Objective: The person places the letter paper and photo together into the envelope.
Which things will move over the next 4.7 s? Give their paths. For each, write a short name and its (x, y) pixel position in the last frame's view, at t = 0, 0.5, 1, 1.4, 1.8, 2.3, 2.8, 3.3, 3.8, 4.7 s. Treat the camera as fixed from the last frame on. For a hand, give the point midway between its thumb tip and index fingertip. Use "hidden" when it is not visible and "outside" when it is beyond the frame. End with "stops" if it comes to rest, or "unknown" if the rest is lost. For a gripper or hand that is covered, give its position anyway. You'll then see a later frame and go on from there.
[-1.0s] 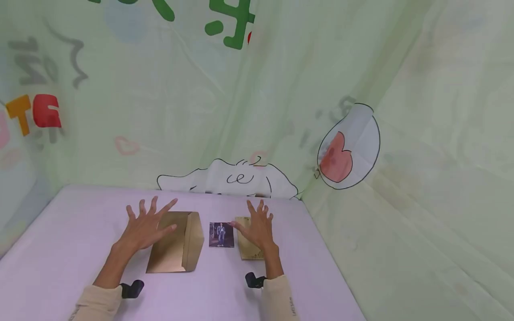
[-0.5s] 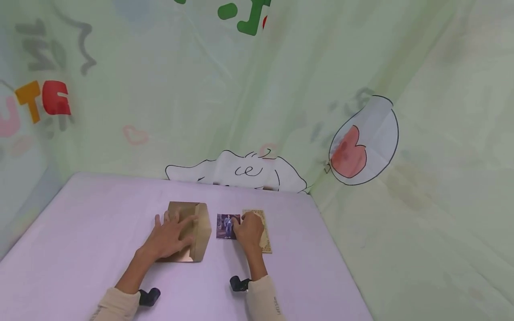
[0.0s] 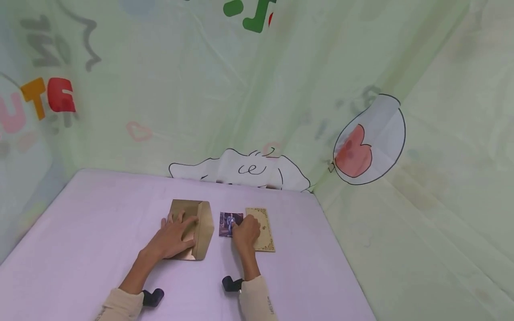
small purple photo: (231, 225) (233, 225) (219, 223) (200, 226) (196, 228) hidden hidden hidden hidden hidden
right hand: (250, 222) (258, 221) (244, 219) (224, 221) (215, 222) (210, 219) (217, 217) (272, 219) (280, 228) (279, 227)

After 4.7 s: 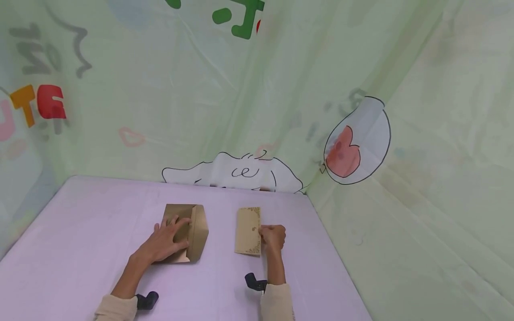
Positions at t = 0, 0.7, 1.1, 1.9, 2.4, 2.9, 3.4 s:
folded tan letter paper with ornate border: (248, 231) (217, 228) (203, 230) (200, 230) (192, 230) (189, 232) hidden
right hand: (273, 228) (242, 226) (229, 226) (224, 226) (209, 226) (203, 227) (209, 225)

